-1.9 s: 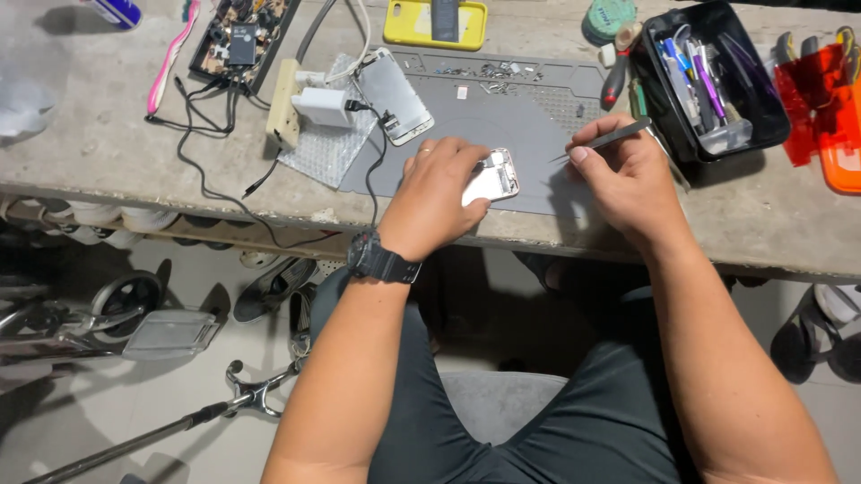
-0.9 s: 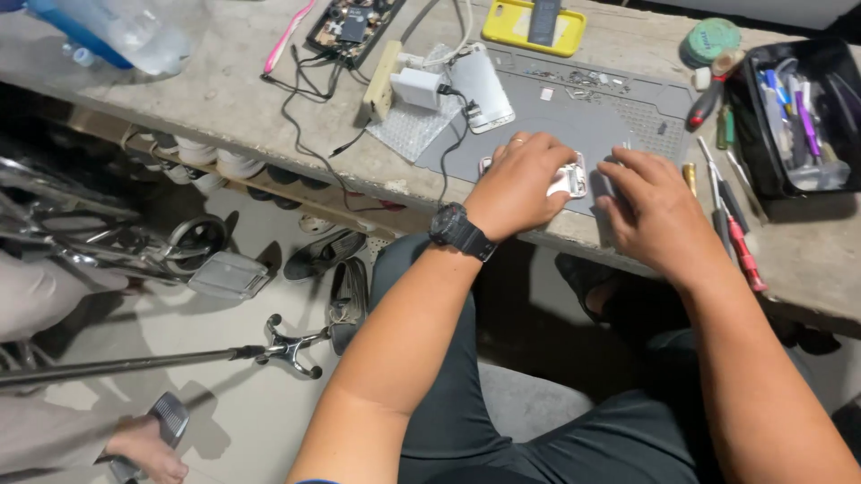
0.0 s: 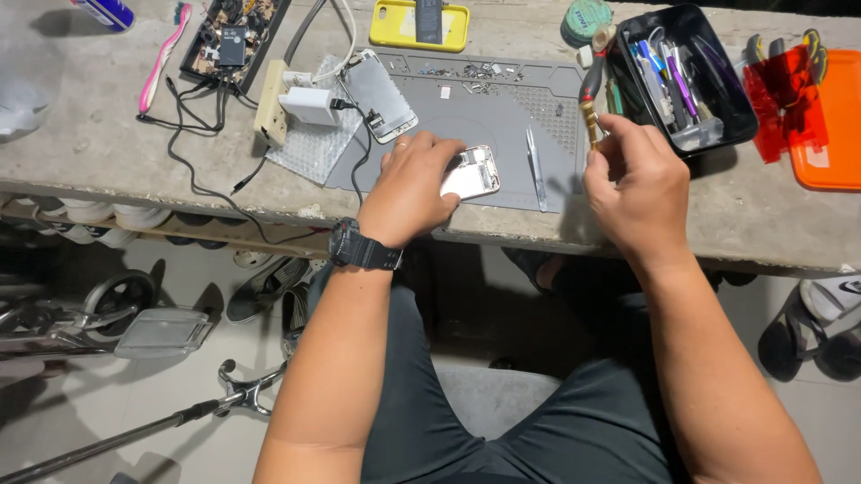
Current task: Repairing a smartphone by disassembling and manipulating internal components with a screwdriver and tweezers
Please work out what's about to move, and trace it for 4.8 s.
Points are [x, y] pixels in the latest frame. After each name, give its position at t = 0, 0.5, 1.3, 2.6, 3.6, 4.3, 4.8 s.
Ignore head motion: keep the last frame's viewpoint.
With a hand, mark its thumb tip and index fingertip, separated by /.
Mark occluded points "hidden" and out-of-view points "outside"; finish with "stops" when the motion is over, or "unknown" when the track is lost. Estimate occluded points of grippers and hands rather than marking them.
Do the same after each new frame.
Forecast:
gold precision screwdriver: [593, 130] [539, 152] [507, 168] [497, 168] [493, 164] [498, 162] [506, 158]
left hand: [455, 198]/[460, 148] [453, 201]/[464, 148] [454, 202]/[464, 149] [453, 201]/[462, 153] [454, 201]/[462, 159] [455, 202]/[481, 189] [455, 203]/[481, 187]
right hand: [598, 154]/[602, 119] [525, 166]/[562, 111] [500, 172]/[511, 129] [498, 177]/[486, 150] [500, 174]/[489, 134] [502, 168]/[502, 126] [507, 166]/[516, 117]

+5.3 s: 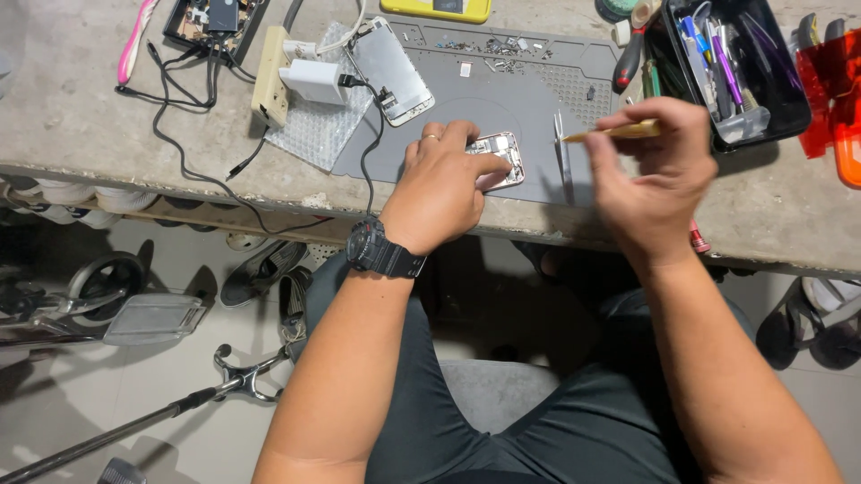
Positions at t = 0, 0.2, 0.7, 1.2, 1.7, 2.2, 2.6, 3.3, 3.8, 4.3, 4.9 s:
metal tweezers: [562, 156] [562, 156] [562, 156] [574, 152] [573, 171] [570, 191] [563, 190] [565, 189] [602, 146] [598, 115] [591, 114]
gold precision screwdriver: [619, 132] [673, 146] [634, 155] hidden hidden hidden [642, 160] stops
right hand: [588, 131]/[630, 113] [663, 136]/[680, 146] [615, 182]/[612, 174] [559, 161]/[567, 134] [566, 177]/[552, 163] [553, 172]/[545, 184] [552, 172]/[544, 185] [546, 174]/[541, 184] [591, 142]/[581, 145] [589, 113]/[580, 102] [582, 110]/[576, 100]

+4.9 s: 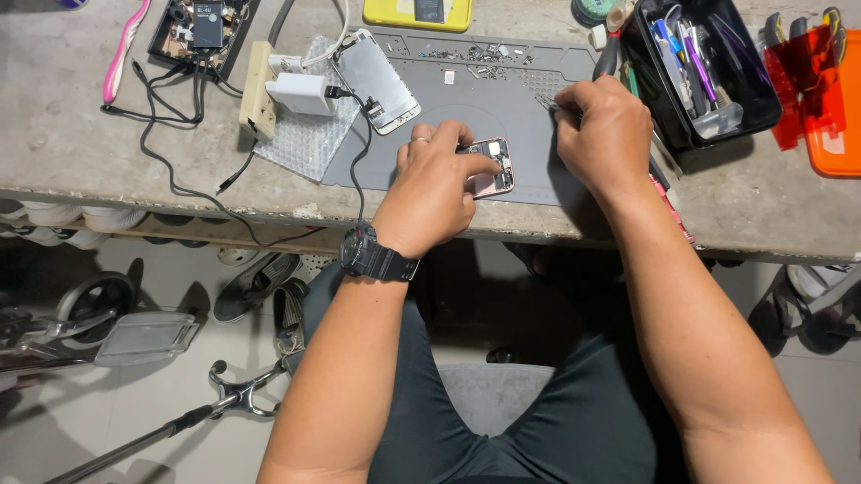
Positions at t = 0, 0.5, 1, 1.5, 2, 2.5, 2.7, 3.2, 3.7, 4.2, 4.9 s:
metal tweezers: [572, 114] [569, 116] [564, 120] [570, 118] [577, 116] [583, 114] [582, 147] [566, 183] [574, 181] stops
left hand: [456, 190]/[495, 179] [460, 189]/[496, 180] [457, 191]/[494, 182] [459, 189]/[494, 182] [458, 188]/[495, 182] [457, 188]/[492, 181] [461, 203]/[481, 184] [461, 202]/[477, 167] [463, 206]/[482, 188] [469, 198]/[498, 181] [472, 179]/[484, 167]
right hand: [564, 111]/[558, 101] [568, 115]/[543, 89] [566, 111]/[537, 91] [570, 120]/[536, 91] [580, 116]/[544, 82] [588, 126]/[574, 83] [566, 150]/[566, 127] [545, 184]/[543, 162] [557, 189]/[553, 166] stops

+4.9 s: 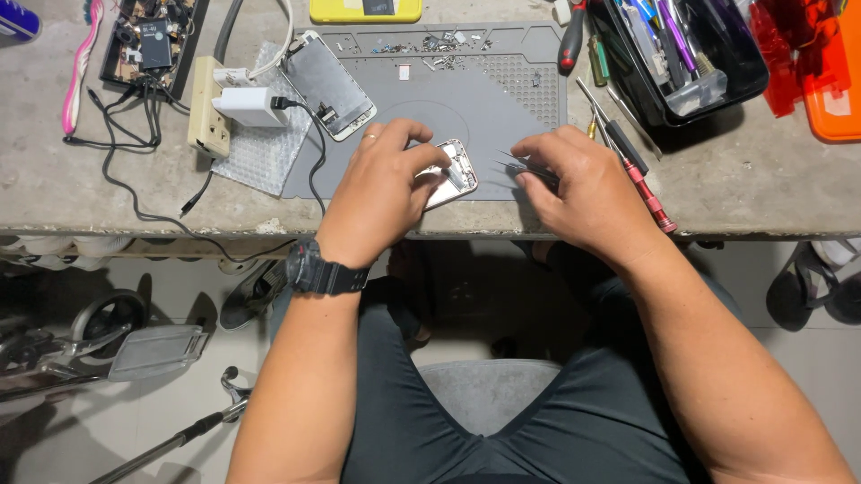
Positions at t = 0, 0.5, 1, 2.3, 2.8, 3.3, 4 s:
left hand: [433, 181]/[444, 167] [447, 183]/[448, 178] [449, 163]/[450, 160] [466, 167]/[466, 159] [473, 169]/[474, 157] stops
right hand: [524, 182]/[515, 154] [535, 183]/[526, 157] [537, 179]/[528, 153] [498, 180]/[493, 164] [505, 166]/[496, 157] stops

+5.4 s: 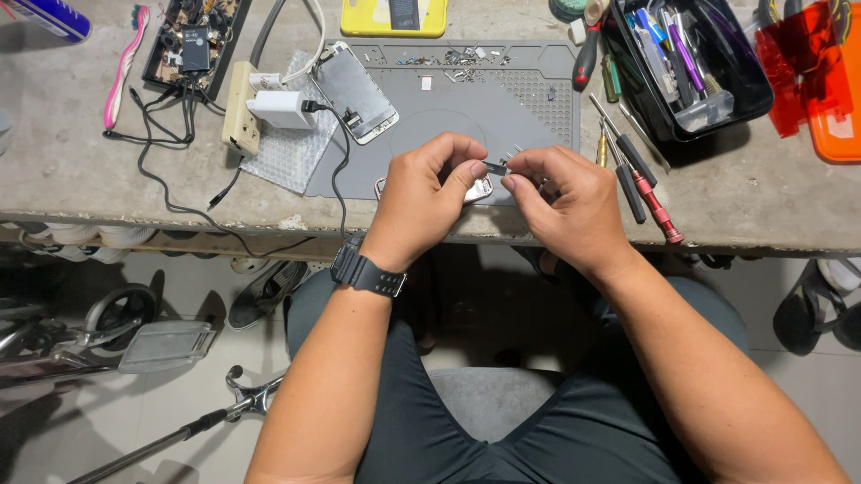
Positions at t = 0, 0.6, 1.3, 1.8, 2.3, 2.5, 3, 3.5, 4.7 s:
small dark rectangular phone component: [495, 168] [495, 163] [481, 139] [510, 100] [511, 92] [516, 97] hidden hidden [515, 91]
left hand: [478, 160]/[486, 154] [475, 154]/[479, 149] [469, 127]/[478, 117] [499, 79]/[506, 82] [493, 74]/[508, 79] [497, 75]/[512, 83] [499, 75]/[505, 82] [498, 78]/[499, 80] [479, 49]/[483, 66]
right hand: [512, 175]/[509, 167] [514, 171]/[515, 170] [558, 132]/[557, 134] [581, 125]/[580, 130] [585, 123]/[587, 129] [583, 124]/[585, 130] [581, 128]/[584, 135] [581, 132]/[584, 140] [575, 132]/[578, 140]

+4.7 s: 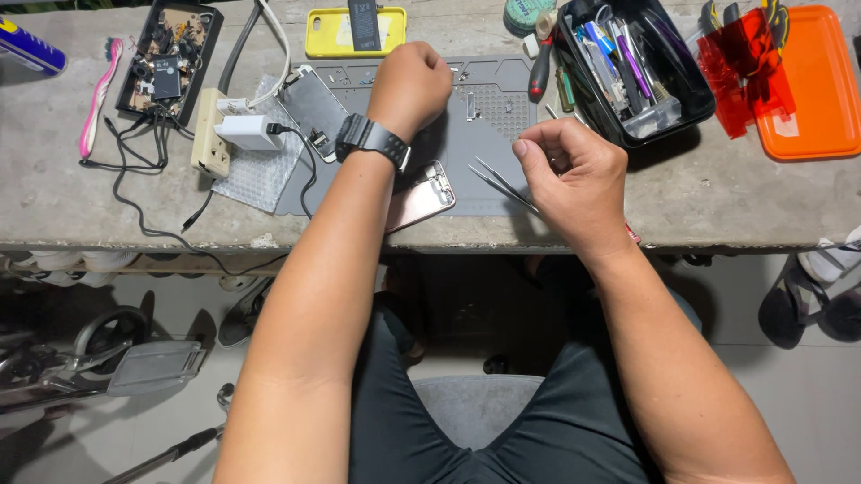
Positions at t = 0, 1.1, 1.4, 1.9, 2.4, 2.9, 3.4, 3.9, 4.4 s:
opened rose-gold smartphone body: [414, 199] [423, 191] stops
left hand: [437, 65]/[442, 80] [422, 217]/[413, 165] [426, 222]/[415, 165] [422, 219]/[419, 167] [420, 219]/[415, 167] [422, 217]/[412, 167] [423, 217]/[419, 164] stops
right hand: [522, 142]/[525, 149] [482, 175]/[467, 185] [485, 177]/[469, 191] [491, 198]/[471, 209] [485, 198]/[468, 205] [476, 199]/[462, 190] [478, 198]/[462, 189] [518, 163]/[498, 161] [502, 176]/[487, 175]

